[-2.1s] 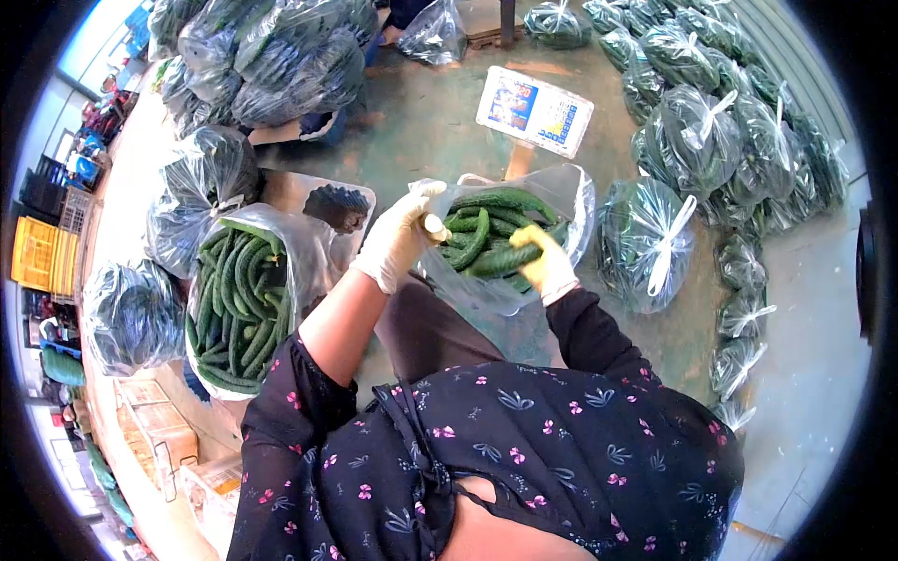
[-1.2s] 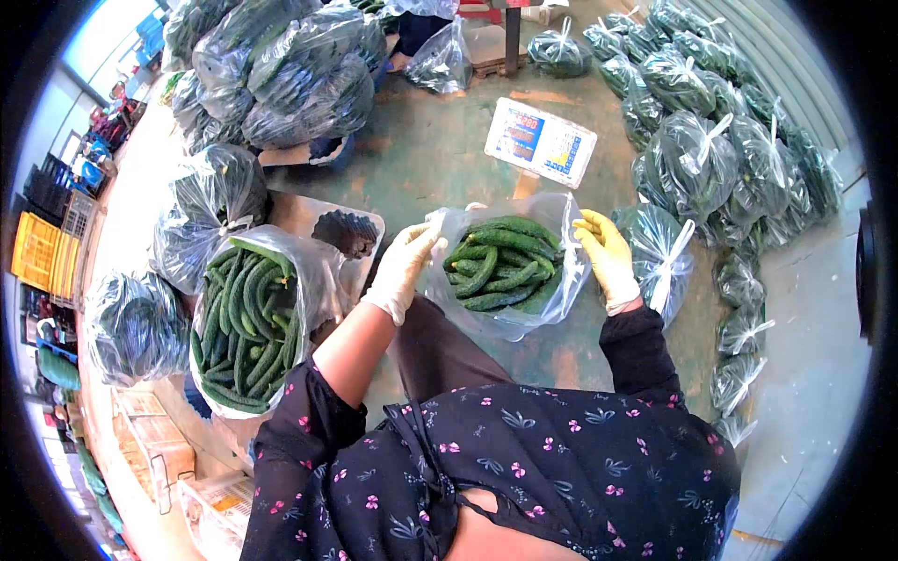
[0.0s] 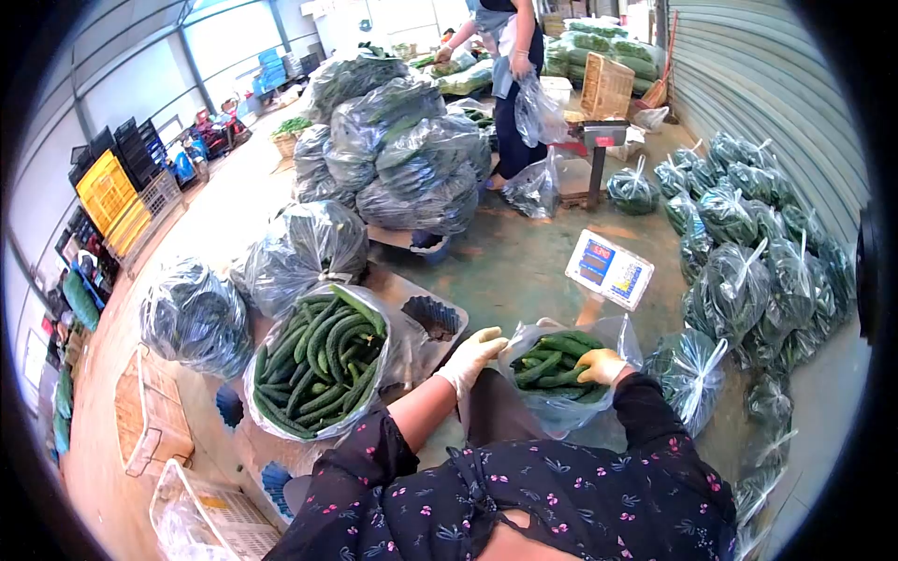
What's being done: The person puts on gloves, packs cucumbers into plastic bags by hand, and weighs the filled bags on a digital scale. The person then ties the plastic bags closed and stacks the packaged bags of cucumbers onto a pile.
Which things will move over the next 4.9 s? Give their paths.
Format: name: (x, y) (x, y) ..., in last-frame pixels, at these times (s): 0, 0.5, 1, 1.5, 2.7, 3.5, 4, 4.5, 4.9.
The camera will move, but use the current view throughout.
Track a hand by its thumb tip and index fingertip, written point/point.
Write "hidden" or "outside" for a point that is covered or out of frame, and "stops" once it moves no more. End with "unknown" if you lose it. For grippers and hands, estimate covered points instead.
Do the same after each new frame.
clear plastic bag of cucumbers: (564, 373) (564, 373) (564, 373) (564, 373) (564, 373) (564, 373) (571, 367) (575, 355) (575, 355)
green cucumber: (564, 377) (583, 296) (363, 375) (363, 375) (363, 375) hidden hidden hidden hidden
left hand: (505, 339)/(502, 330) (430, 355)/(438, 351) (323, 409)/(334, 404) (329, 402)/(343, 396) (236, 368)/(229, 365) (436, 365)/(430, 352) (530, 346)/(531, 347) (539, 301)/(553, 304) (534, 328)/(547, 335)
right hand: (581, 380)/(579, 370) (632, 289)/(622, 296) (340, 318)/(341, 333) (367, 348)/(368, 353) (504, 327)/(477, 325) (615, 354)/(635, 328) (631, 369)/(636, 346) (603, 378)/(621, 345) (612, 377)/(608, 376)

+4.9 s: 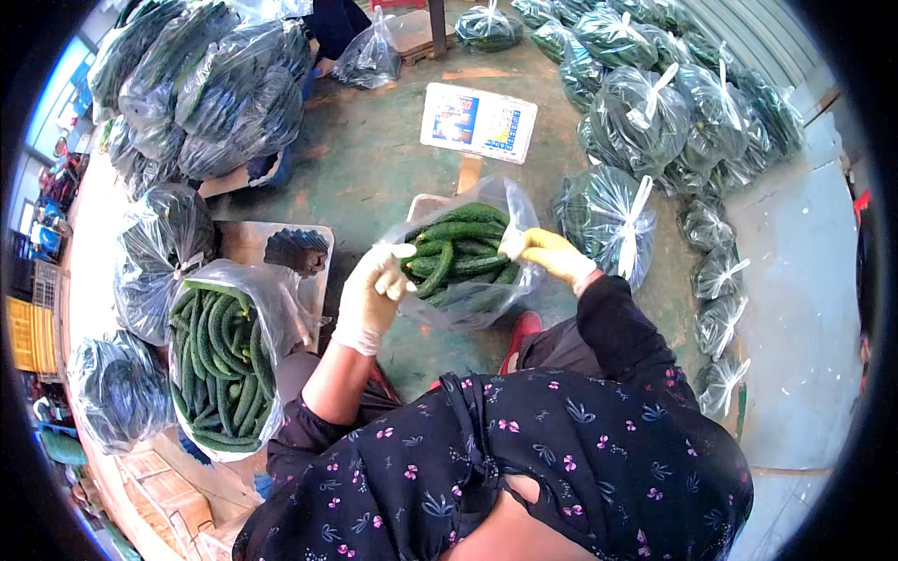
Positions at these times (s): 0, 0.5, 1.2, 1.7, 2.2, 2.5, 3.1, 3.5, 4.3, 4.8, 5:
clear plastic bag of cucumbers: (460, 255) (495, 258) (515, 272) (520, 266) (514, 251) (489, 235) (472, 249) (463, 253) (472, 258) (473, 258) (464, 256)
left hand: (386, 251)/(410, 249) (368, 195)/(371, 181) (401, 228)/(414, 237) (464, 257)/(480, 246) (491, 278)/(499, 271) (472, 260)/(478, 253) (435, 258)/(431, 261) (406, 230)/(407, 236) (465, 235)/(482, 221) (470, 236)/(475, 232) (423, 213)/(421, 214)
right hand: (521, 261)/(515, 261) (576, 203)/(561, 208) (527, 277)/(517, 274) (520, 251)/(498, 239) (503, 270)/(497, 266) (505, 254)/(516, 248) (506, 230)/(511, 246) (529, 245)/(530, 254) (510, 209)/(492, 209) (481, 223)/(464, 222) (490, 275)/(484, 278)

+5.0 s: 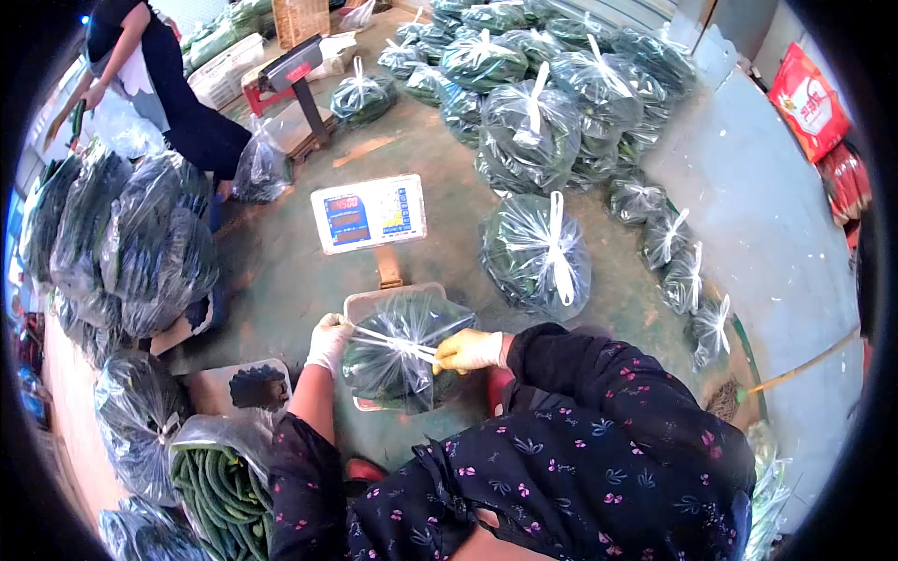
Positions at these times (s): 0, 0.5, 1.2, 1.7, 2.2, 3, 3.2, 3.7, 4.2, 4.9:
left hand: (352, 324)/(351, 325) (351, 309)/(352, 317) (373, 327)/(374, 300) (389, 334)/(375, 300) (360, 327)/(356, 321) (346, 327)/(336, 317) (324, 343)/(311, 328) (360, 410)/(346, 394) (399, 381)/(387, 355) (413, 354)/(412, 347)
right hand: (434, 361)/(431, 365) (445, 367)/(451, 371) (433, 327)/(422, 331) (413, 358)/(412, 355) (454, 370)/(454, 368) (452, 322)/(449, 314) (478, 311)/(475, 300) (556, 369)/(545, 358) (603, 276)/(594, 274) (546, 249)/(554, 245)

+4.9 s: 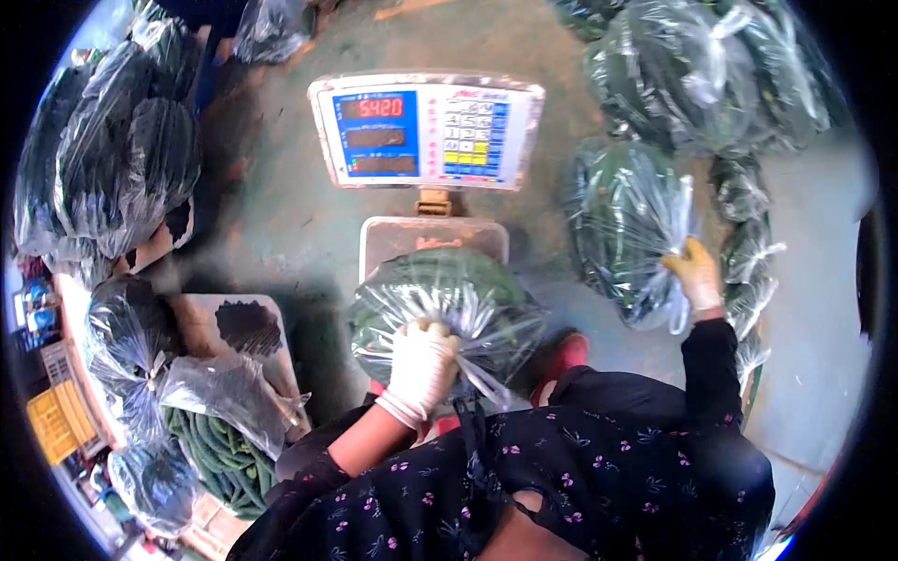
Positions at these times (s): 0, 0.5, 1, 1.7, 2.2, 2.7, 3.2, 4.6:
clear plastic bag of cucumbers: (443, 323) (446, 323) (434, 331) (306, 423) (434, 362) (526, 264) (753, 212) outside
tied clear bag of cucumbers: (634, 231) (634, 224) (645, 266) (692, 467) (846, 309) hidden hidden hidden
left hand: (451, 360)/(452, 349) (440, 362)/(444, 341) (422, 371)/(414, 368) (290, 517)/(289, 494) (470, 411)/(453, 379) (677, 207)/(630, 195) (797, 284)/(760, 277) (772, 30)/outside
right hand: (665, 256)/(673, 251) (651, 245)/(671, 243) (675, 330)/(674, 313) (690, 508)/(686, 503) unknown

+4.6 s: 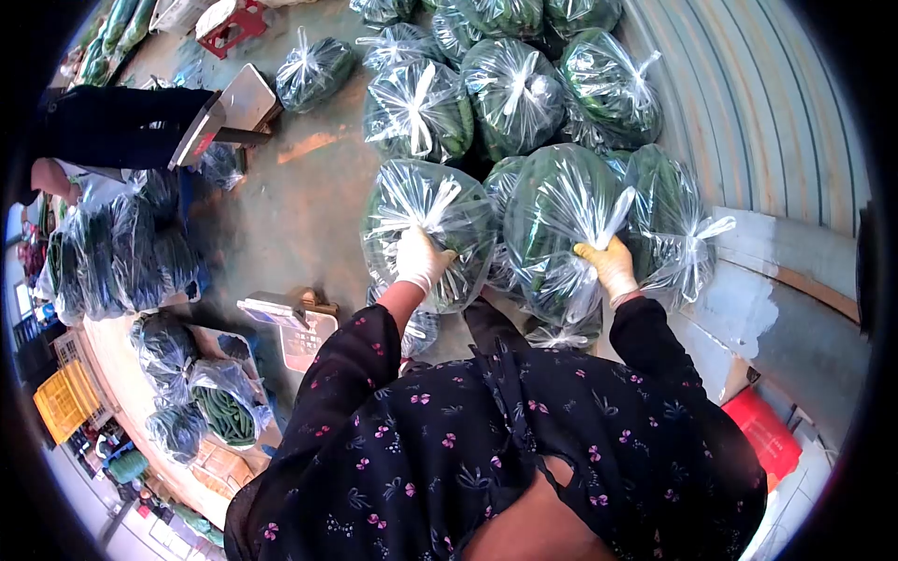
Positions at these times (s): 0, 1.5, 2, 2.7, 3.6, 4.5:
tied clear bag of cucumbers: (568, 231) (566, 224) (565, 229) (564, 222) (566, 252) (566, 252)
tied clear bag of cucumbers: (410, 328) (410, 328) (410, 328) (410, 328) (410, 328) (387, 312)
left hand: (450, 255)/(419, 229) (397, 244)/(364, 234) (426, 251)/(368, 227) (433, 250)/(371, 224) (405, 313)/(375, 278) (391, 417)/(380, 405)
right hand: (578, 246)/(583, 231) (467, 241)/(481, 219) (522, 197)/(531, 170) (520, 221)/(523, 207) (414, 299)/(408, 277) (398, 336)/(396, 330)

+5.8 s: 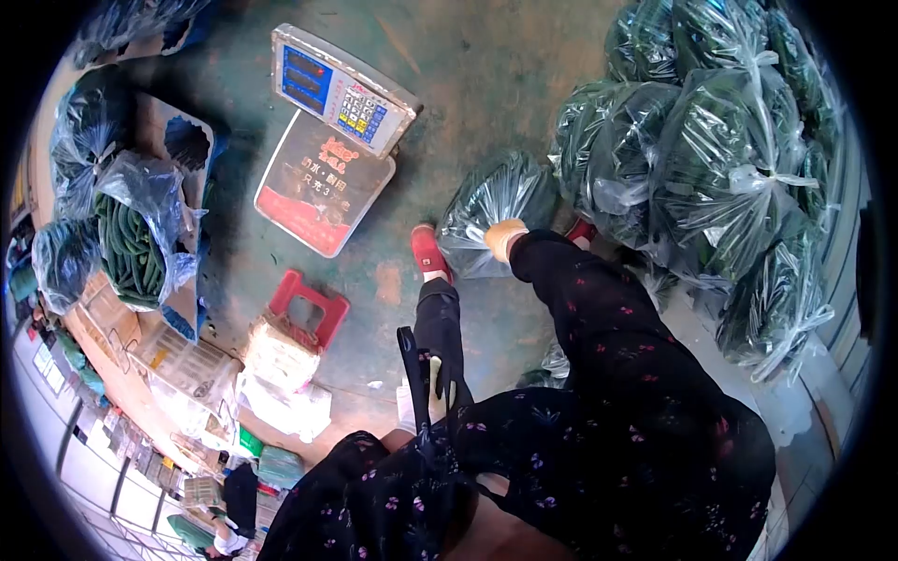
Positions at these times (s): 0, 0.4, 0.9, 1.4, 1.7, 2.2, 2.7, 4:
tied clear bag of cucumbers: (498, 213) (491, 221) (489, 220) (495, 296) (692, 397) hidden (837, 213) (834, 204)
left hand: (452, 386)/(436, 362) (445, 384)/(430, 362) (445, 385)/(431, 363) (442, 368)/(436, 353) (492, 377)/(489, 358) (826, 237)/(829, 165) (755, 245)/(759, 165) (760, 238)/(767, 175)
right hand: (498, 243)/(497, 241) (499, 241)/(499, 236) (492, 249)/(491, 246) (497, 339)/(498, 321) (689, 455)/(682, 401) unknown

